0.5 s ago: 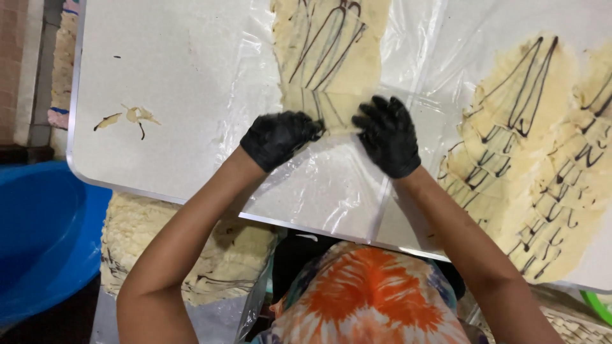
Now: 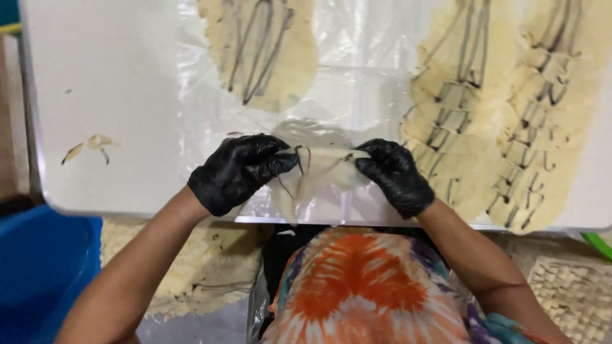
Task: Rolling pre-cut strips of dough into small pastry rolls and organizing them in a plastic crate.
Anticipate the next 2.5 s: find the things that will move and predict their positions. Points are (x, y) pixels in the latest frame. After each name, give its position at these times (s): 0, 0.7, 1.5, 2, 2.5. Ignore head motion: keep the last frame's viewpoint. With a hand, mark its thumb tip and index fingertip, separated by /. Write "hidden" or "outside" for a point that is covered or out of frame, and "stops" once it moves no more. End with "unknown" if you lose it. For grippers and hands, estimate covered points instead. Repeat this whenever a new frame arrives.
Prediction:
chocolate-drizzled dough strip: (320, 174) outside (465, 2) stops
left hand: (290, 168)/(296, 154) outside (280, 21)/outside (268, 33)/(259, 6) (267, 28)/outside
right hand: (357, 166)/(359, 151) outside (346, 39)/(345, 18) (283, 19)/outside (286, 17)/(292, 12)

